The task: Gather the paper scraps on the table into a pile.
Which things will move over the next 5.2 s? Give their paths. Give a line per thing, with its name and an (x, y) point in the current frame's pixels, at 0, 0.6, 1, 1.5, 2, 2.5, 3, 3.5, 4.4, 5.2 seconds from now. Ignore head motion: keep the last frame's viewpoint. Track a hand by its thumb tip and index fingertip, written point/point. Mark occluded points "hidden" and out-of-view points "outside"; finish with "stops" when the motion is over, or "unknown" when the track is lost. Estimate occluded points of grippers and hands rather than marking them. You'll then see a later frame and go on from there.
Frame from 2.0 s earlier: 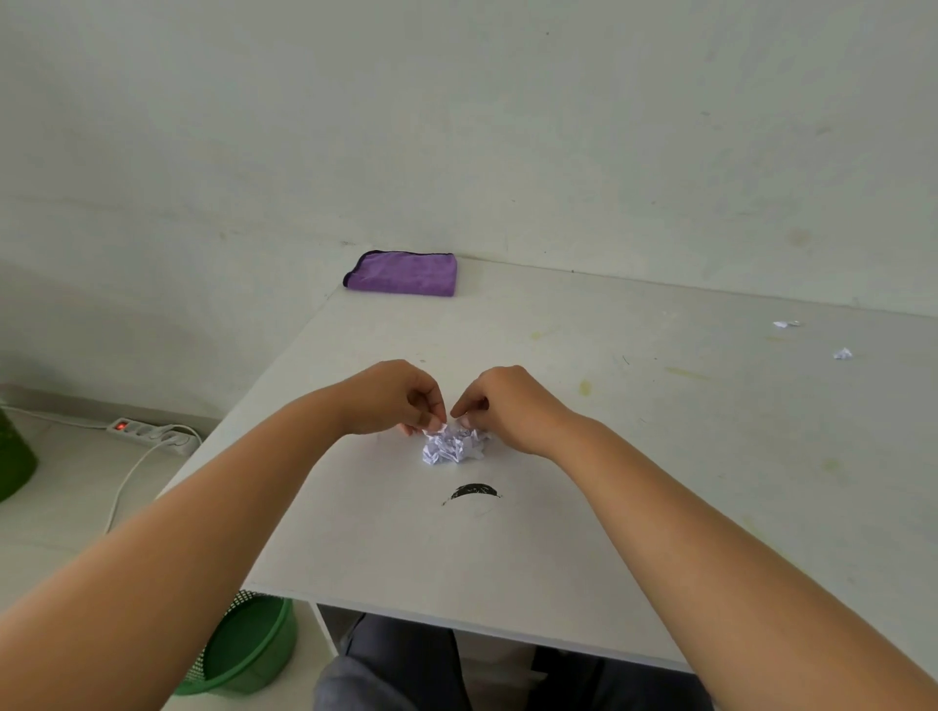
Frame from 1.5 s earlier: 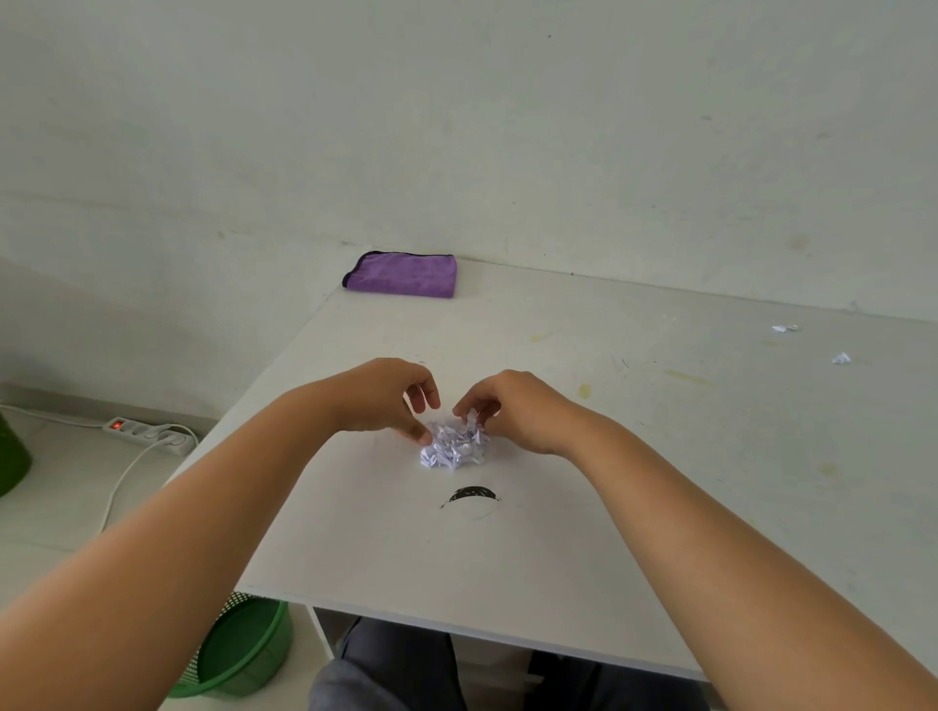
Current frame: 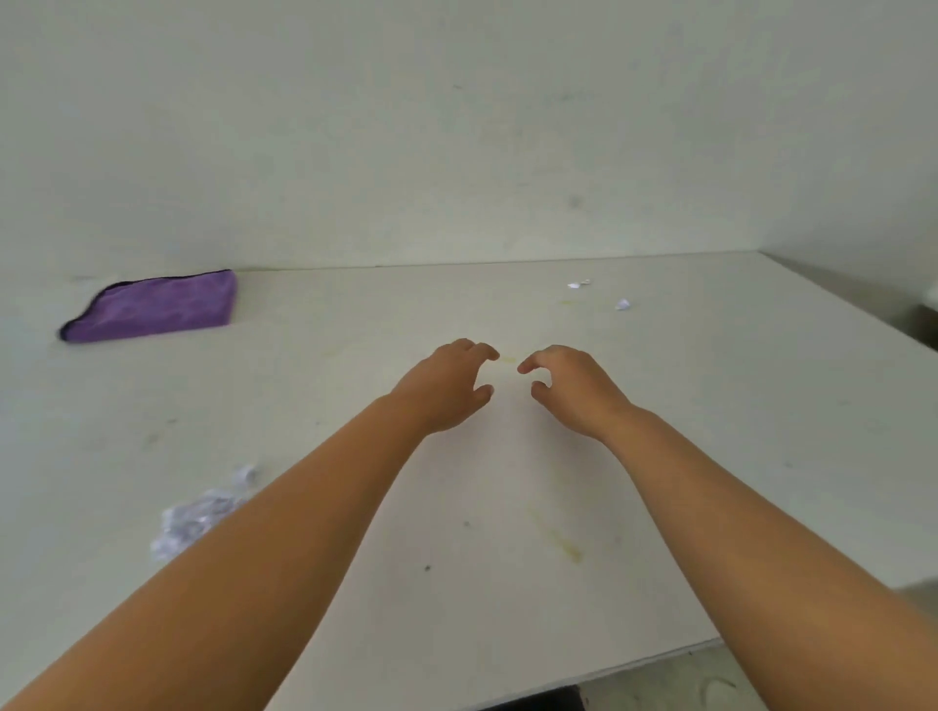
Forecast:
elongated white paper scrap: (577, 284) (577, 284) (577, 284) (532, 301) (467, 325) (366, 363) (204, 470) hidden hidden hidden
crumpled white paper scrap: (623, 305) (623, 305) (624, 306) (591, 284) (579, 282) (424, 332) (247, 470) hidden hidden hidden
left hand: (493, 382)/(495, 348) (607, 320)/(593, 300) (581, 281)/(576, 265) (557, 275)/(564, 281) (521, 267)/(527, 269) (370, 367)/(374, 361) (192, 469)/(208, 466) (177, 485)/(203, 467) (309, 378)/(318, 355) (306, 366)/(311, 344)
right hand: (537, 381)/(520, 368) (632, 316)/(626, 295) (636, 308)/(618, 309) (600, 284)/(588, 279) (592, 283)/(579, 286) (435, 323)/(421, 327) (260, 451)/(243, 451) (254, 471)/(231, 453) (341, 342)/(344, 331) (359, 347)/(330, 348)

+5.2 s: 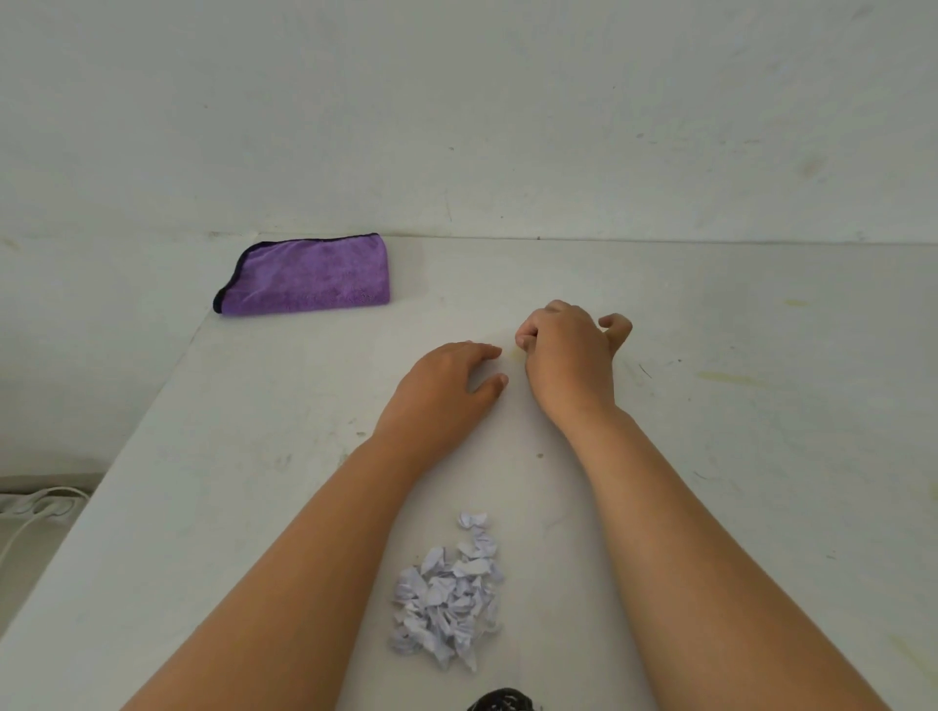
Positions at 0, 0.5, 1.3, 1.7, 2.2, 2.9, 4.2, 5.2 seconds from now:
pale yellow tape scrap: (517, 353) (510, 337) (471, 536) (462, 544) (467, 538) (462, 538) (460, 539) (492, 539)
left hand: (500, 371)/(498, 340) (506, 366)/(491, 327) (456, 531)/(465, 543) (457, 540)/(465, 553) (465, 537)/(462, 554) (458, 539)/(436, 529) (454, 528)/(449, 536) (494, 466)/(500, 466)
right hand: (558, 349)/(521, 347) (520, 323)/(507, 329) (478, 522)/(467, 507) (472, 536)/(460, 543) (476, 533)/(478, 529) (493, 505)/(469, 509) (467, 521)/(476, 480) (605, 452)/(570, 437)

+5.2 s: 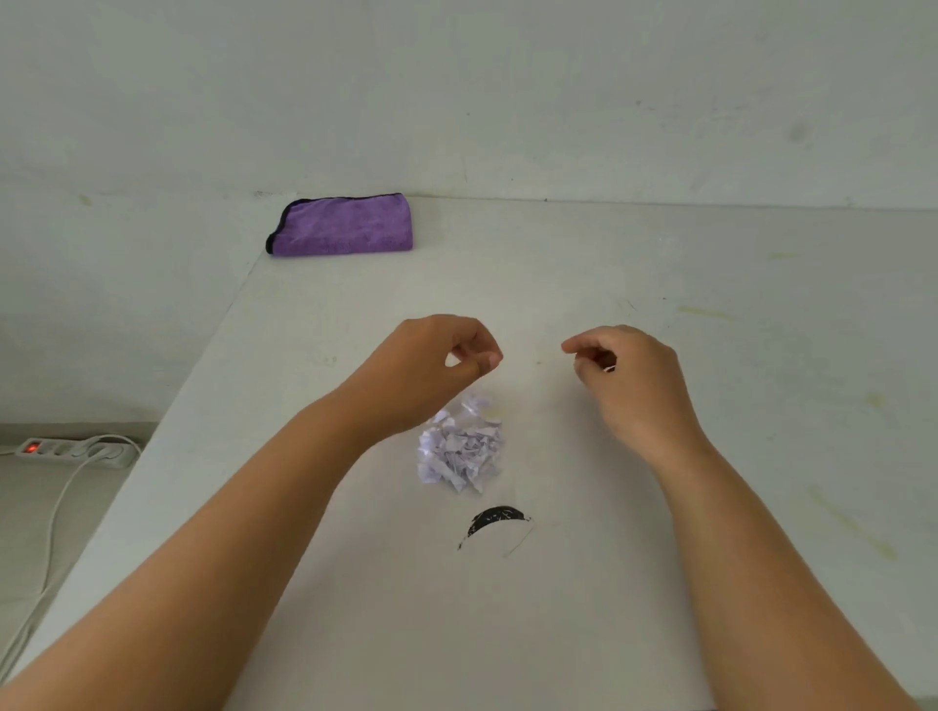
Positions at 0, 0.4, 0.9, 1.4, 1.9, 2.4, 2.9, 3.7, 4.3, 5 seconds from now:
short yellow tape scrap: (595, 350) (595, 350) (595, 350) (595, 350) (596, 350) (595, 350) (595, 350) (592, 350) (564, 316) (471, 420)
left hand: (498, 353)/(503, 357) (558, 377)/(565, 331) (552, 378)/(562, 330) (554, 374)/(561, 331) (552, 379)/(562, 331) (552, 379)/(561, 330) (553, 379)/(561, 330) (554, 378)/(563, 330) (563, 324)/(561, 304) (462, 420)/(459, 424)
right hand: (588, 353)/(561, 344) (609, 331)/(602, 318) (610, 332)/(593, 341) (648, 337)/(612, 328) (616, 327)/(595, 340) (613, 330)/(607, 345) (609, 336)/(594, 343) (603, 331)/(591, 340) (571, 302)/(561, 312) (475, 425)/(472, 409)

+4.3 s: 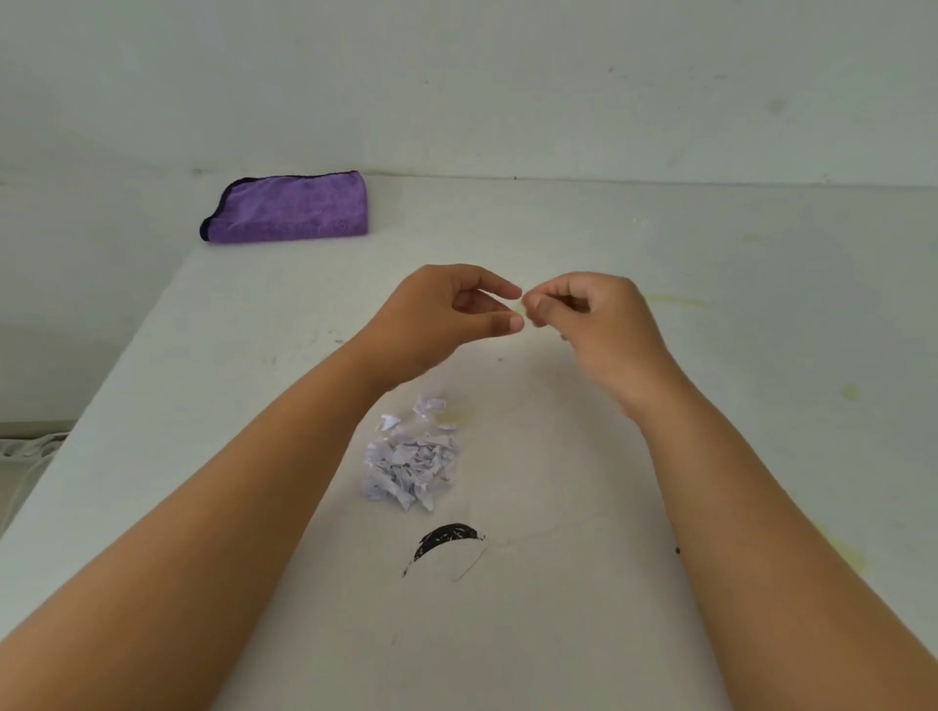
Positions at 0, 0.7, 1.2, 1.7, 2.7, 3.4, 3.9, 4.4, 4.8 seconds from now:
short yellow tape scrap: (525, 309) (416, 429) (420, 463) (381, 512) stops
long yellow tape strip: (841, 548) (841, 548) (841, 548) (841, 548) (851, 545) (837, 498) (593, 478) (425, 442) (416, 431)
left hand: (523, 319)/(522, 295) (401, 434)/(399, 440) (397, 469)/(386, 468) (457, 433)/(471, 422) (817, 580)/(734, 439) (892, 474)/(819, 433) (614, 463)/(596, 455) (393, 456)/(405, 459) (364, 418)/(392, 407)
right hand: (532, 294)/(521, 304) (417, 440)/(411, 423) (441, 466)/(419, 459) (507, 456)/(490, 441) (788, 490)/(767, 483) (797, 427)/(799, 437) (587, 421)/(586, 429) (445, 415)/(438, 405) (446, 416)/(424, 413)

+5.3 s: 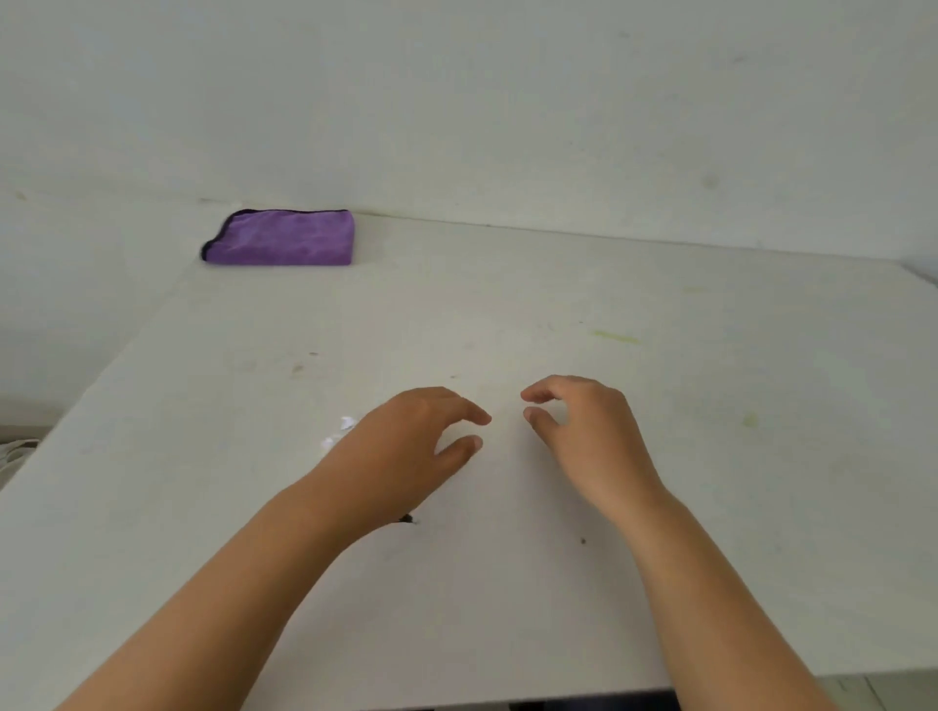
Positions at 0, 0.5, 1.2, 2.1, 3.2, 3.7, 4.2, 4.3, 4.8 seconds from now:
long yellow tape strip: (617, 336) (617, 336) (599, 332) (604, 334) (639, 331) (626, 308) (502, 340) (464, 352) (381, 424)
left hand: (485, 430)/(499, 408) (618, 377)/(589, 337) (622, 390)/(588, 338) (621, 392)/(588, 337) (623, 382)/(586, 335) (634, 318)/(615, 303) (480, 351)/(486, 341) (445, 363)/(447, 357) (356, 431)/(356, 419)
right hand: (529, 405)/(520, 392) (636, 351)/(627, 331) (604, 341)/(584, 331) (602, 339)/(589, 333) (638, 314)/(629, 318) (628, 290)/(622, 292) (518, 328)/(514, 322) (478, 343)/(479, 335) (411, 417)/(407, 413)

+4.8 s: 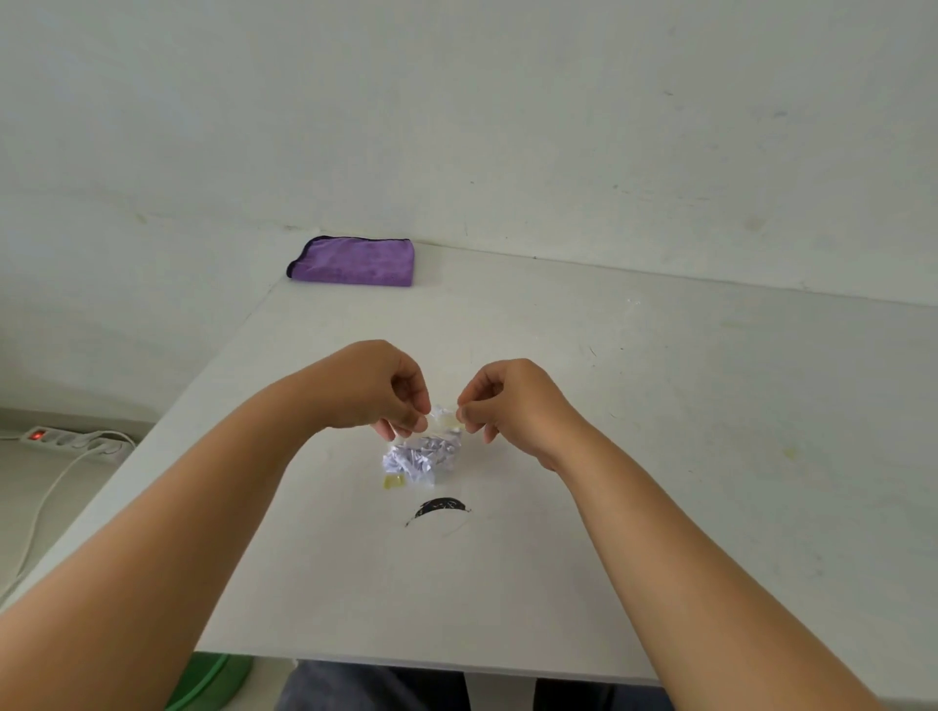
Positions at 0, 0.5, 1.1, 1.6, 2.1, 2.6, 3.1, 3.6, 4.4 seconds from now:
long yellow tape strip: (444, 419) (438, 438) (438, 438) (438, 438) (438, 438) (438, 438) (438, 438) (438, 438) hidden
small yellow tape scrap: (790, 453) (790, 453) (790, 453) (790, 453) (797, 452) (801, 453) (790, 450) (812, 429) (610, 367)
left hand: (422, 424)/(422, 414) (455, 386)/(444, 389) (756, 474)/(731, 422) (807, 487)/(769, 424) (810, 491)/(772, 427) (810, 490)/(771, 424) (811, 491)/(771, 425) (807, 452)/(780, 413) (599, 370)/(596, 366)
right hand: (469, 417)/(466, 413) (478, 394)/(470, 390) (784, 453)/(771, 438) (804, 454)/(798, 436) (821, 451)/(793, 444) (813, 460)/(800, 450) (819, 443)/(800, 449) (829, 423)/(814, 426) (616, 371)/(615, 363)

